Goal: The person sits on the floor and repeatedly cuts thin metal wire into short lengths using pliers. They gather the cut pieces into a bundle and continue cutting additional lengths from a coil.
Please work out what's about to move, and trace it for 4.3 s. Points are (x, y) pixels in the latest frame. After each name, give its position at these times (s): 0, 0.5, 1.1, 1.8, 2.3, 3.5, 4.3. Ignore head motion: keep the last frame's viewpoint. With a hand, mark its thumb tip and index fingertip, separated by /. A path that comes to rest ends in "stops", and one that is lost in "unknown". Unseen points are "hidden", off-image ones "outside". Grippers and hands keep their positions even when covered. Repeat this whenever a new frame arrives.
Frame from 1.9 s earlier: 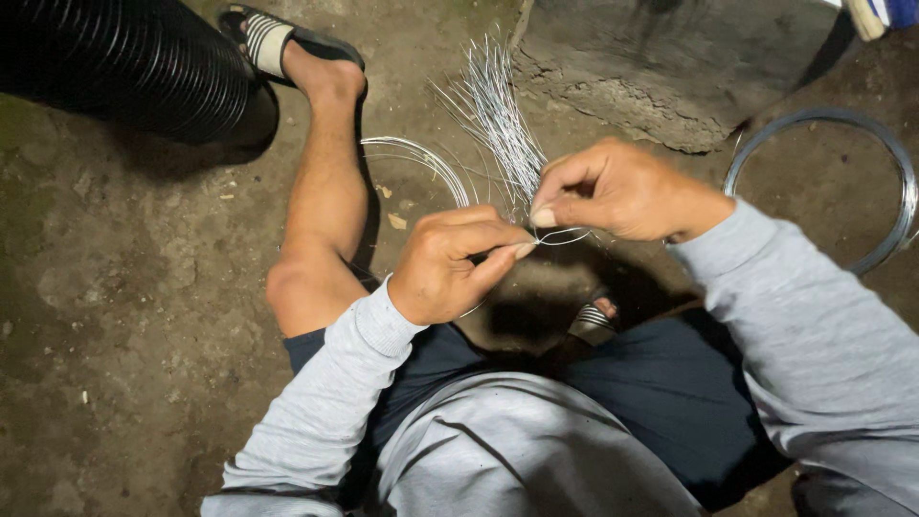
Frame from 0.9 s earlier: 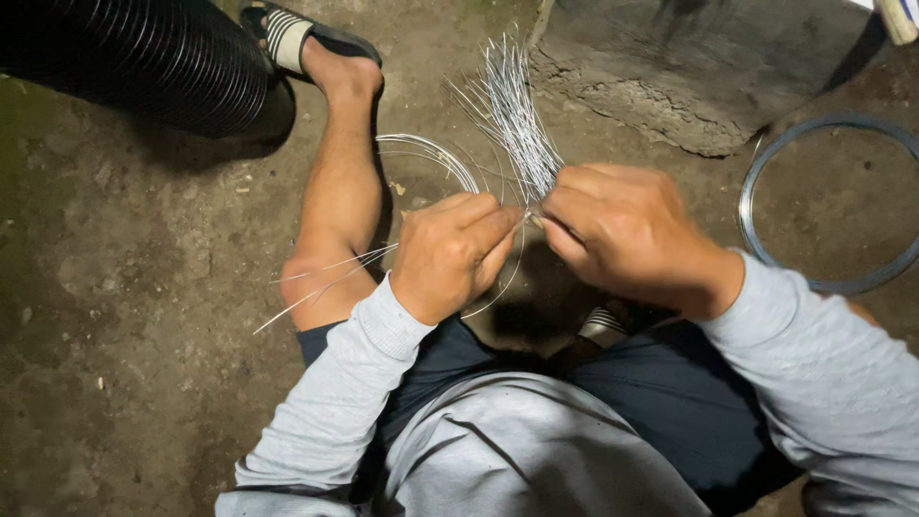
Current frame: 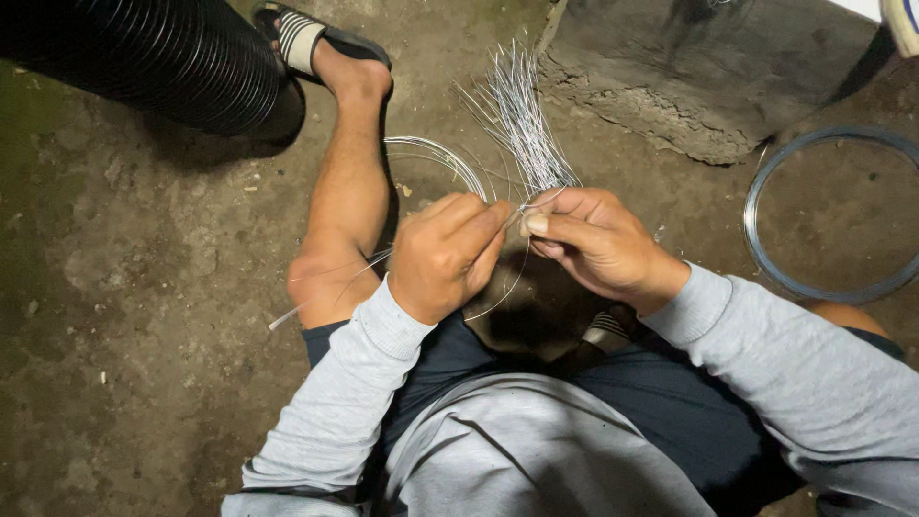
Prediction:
twisted wire strands with loop: (514, 214) (517, 227) (524, 244) (515, 233) (514, 237) (505, 267) (495, 257)
left hand: (503, 225)/(507, 210) (508, 233)/(513, 225) (523, 254)/(519, 245) (509, 242)/(505, 236) (510, 245)/(506, 239) (504, 295)/(513, 278) (512, 263)/(501, 263)
right hand: (539, 223)/(526, 229) (532, 243)/(533, 215) (546, 244)/(546, 245) (543, 247)/(544, 218) (534, 241)/(535, 226) (539, 276)/(546, 285) (547, 268)/(551, 262)

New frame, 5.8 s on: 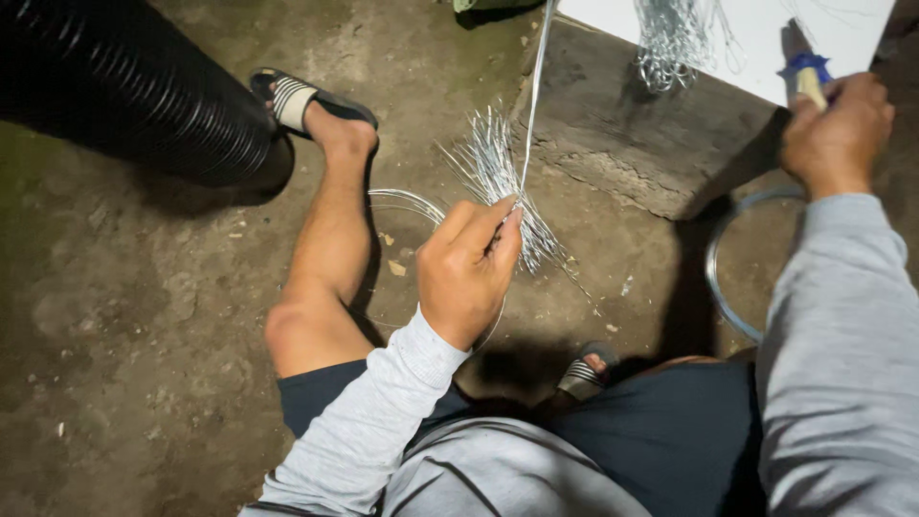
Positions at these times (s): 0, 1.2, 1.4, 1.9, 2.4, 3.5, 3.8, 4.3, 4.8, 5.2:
pliers with blue and cream handles: (807, 76) (526, 259) (526, 258) (525, 256) (528, 255) (526, 258) (521, 258) (523, 259) stops
twisted wire strands with loop: (523, 180) (490, 192) (492, 188) (488, 182) (490, 183) (482, 183) (481, 180) (488, 181) (492, 185) (499, 191)
left hand: (516, 219)/(511, 197) (477, 246)/(472, 218) (480, 242)/(474, 217) (475, 235)/(473, 215) (477, 233)/(471, 215) (465, 226)/(462, 217) (465, 222)/(463, 223) (467, 223)/(472, 226) (467, 225)/(477, 230) (460, 228)/(474, 229)
right hand: (815, 110)/(836, 101) (528, 284)/(529, 256) (527, 284)/(528, 261) (528, 282)/(528, 264) (530, 282)/(533, 270) (526, 284)/(523, 263) (523, 286)/(522, 259) (527, 286)/(519, 258) (529, 282)/(524, 256) (531, 281)/(528, 253)

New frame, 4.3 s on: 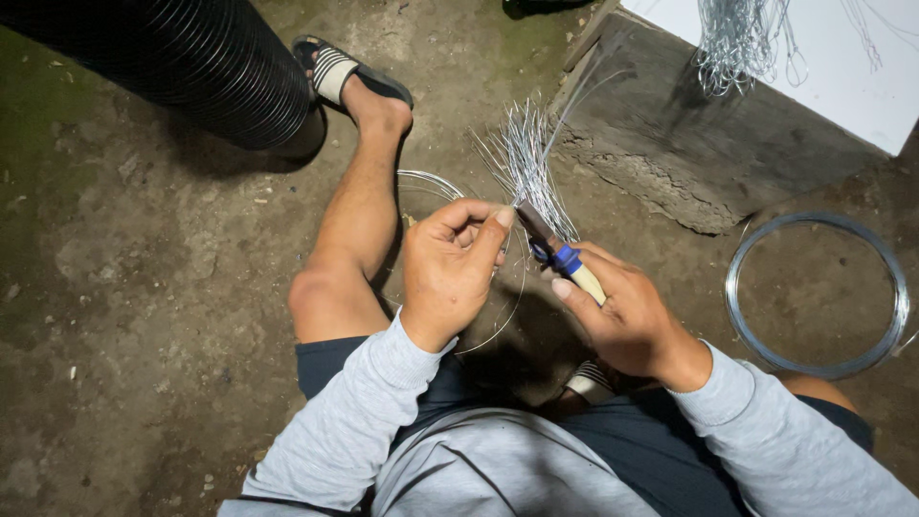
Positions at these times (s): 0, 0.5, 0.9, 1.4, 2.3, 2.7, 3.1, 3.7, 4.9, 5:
twisted wire strands with loop: (534, 175) (537, 180) (544, 187) (545, 186) (546, 194) (548, 199) (545, 195) (542, 198) (536, 189) (535, 189)
left hand: (508, 216)/(511, 220) (507, 218)/(515, 224) (500, 220)/(514, 223) (496, 218)/(516, 226) (497, 225)/(513, 233) (498, 226)/(514, 235) (507, 241)/(498, 224) (496, 230)/(501, 225) stops

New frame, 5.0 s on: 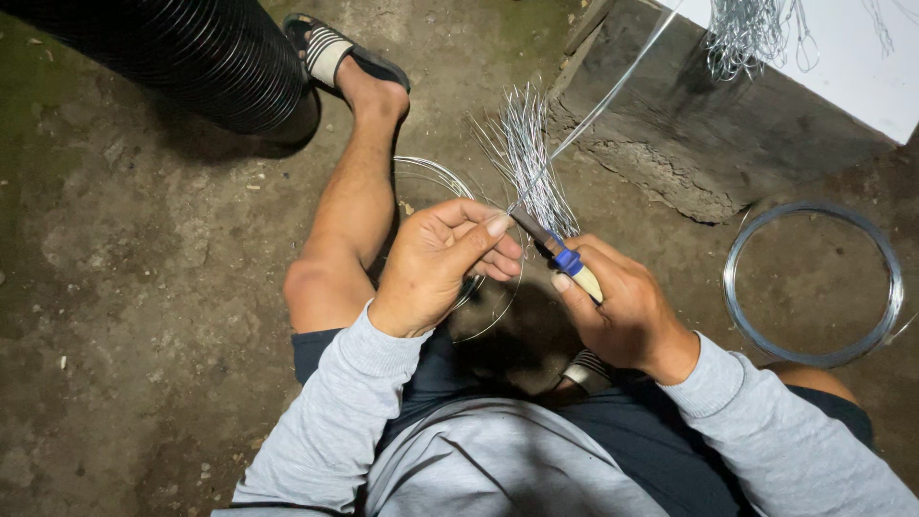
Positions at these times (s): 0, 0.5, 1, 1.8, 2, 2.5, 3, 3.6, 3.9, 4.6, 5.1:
pliers with blue and cream handles: (566, 258) (559, 258) (563, 260) (565, 258) (569, 262) (564, 259) (566, 264) (565, 264) (562, 263) (564, 261) (571, 240)
twisted wire strands with loop: (537, 178) (526, 177) (531, 182) (531, 183) (531, 186) (524, 179) (523, 183) (522, 185) (515, 185) (518, 185) (505, 182)
left hand: (495, 224)/(507, 226) (496, 225)/(504, 224) (493, 229)/(505, 229) (501, 233)/(512, 232) (504, 235)/(512, 230) (501, 232)/(509, 226) (501, 238)/(508, 232) (503, 243)/(510, 237) (502, 240)/(502, 235) (502, 242)/(508, 233) (491, 232)/(496, 222)
right hand: (560, 280)/(561, 264) (553, 285)/(550, 268) (555, 282)/(556, 259) (560, 278)/(565, 258) (564, 278)/(569, 257) (556, 284)/(547, 254) (559, 285)/(556, 261) (558, 287)/(556, 262) (557, 285)/(556, 272) (559, 282)/(556, 266) (568, 263)/(561, 241)

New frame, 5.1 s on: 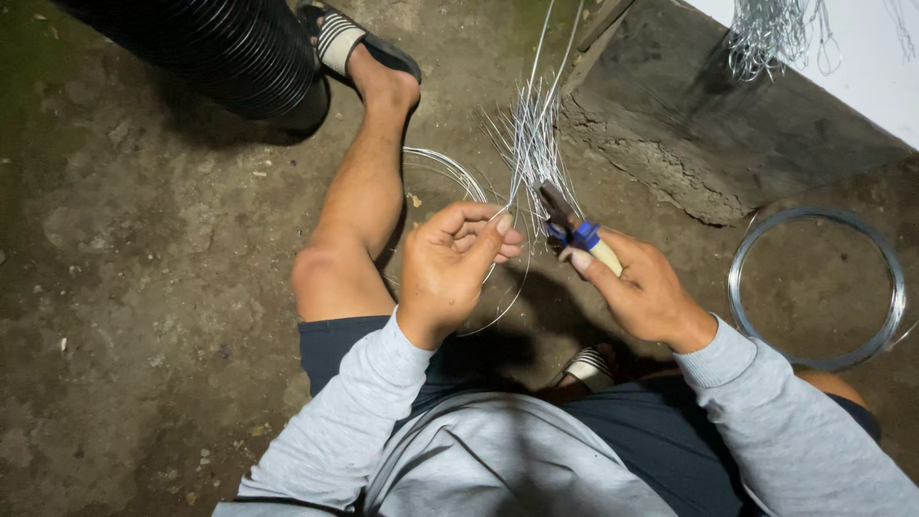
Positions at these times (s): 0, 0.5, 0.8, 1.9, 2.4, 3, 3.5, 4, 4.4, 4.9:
pliers with blue and cream handles: (580, 236) (682, 165) (912, 87) (881, 113) hidden hidden hidden hidden hidden hidden
twisted wire strands with loop: (517, 175) (538, 170) (614, 161) hidden hidden hidden hidden hidden hidden hidden
left hand: (502, 225)/(506, 215) (527, 221)/(528, 211) (591, 210)/(589, 202) (789, 43)/(743, 43) (510, 241)/(511, 238) (530, 257)/(533, 232) (533, 251)/(527, 248) (588, 273)/(584, 271) (599, 273)/(586, 281) (606, 215)/(615, 216)
right hand: (577, 259)/(570, 237) (664, 193)/(678, 189) (881, 132)/(901, 133) (842, 138)/(876, 139) unknown

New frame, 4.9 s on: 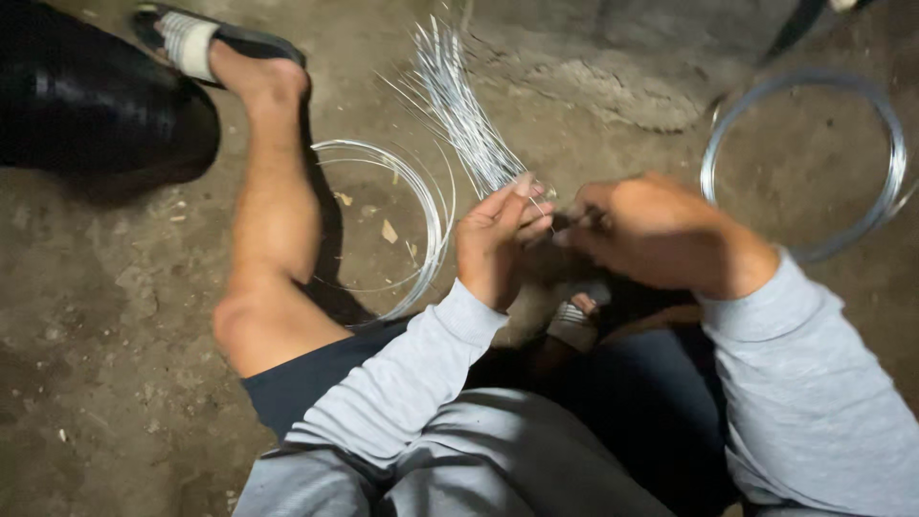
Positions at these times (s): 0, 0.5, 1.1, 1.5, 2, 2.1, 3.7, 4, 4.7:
thin cut wire lengths: (537, 208) (462, 217) (486, 194) (505, 189) (549, 179) (550, 186) (575, 293) (576, 305) (563, 305)
left hand: (521, 186)/(536, 180) (396, 181)/(406, 158) (467, 204)/(469, 183) (494, 236)/(495, 190) (524, 236)/(530, 210) (520, 235)/(527, 211) (515, 318)/(522, 280) (519, 324)/(526, 289) (507, 323)/(515, 288)
right hand: (570, 234)/(582, 218) (478, 242)/(480, 240) (490, 215)/(486, 196) (510, 196)/(506, 197) (562, 152)/(564, 154) (584, 142)/(582, 144) unknown

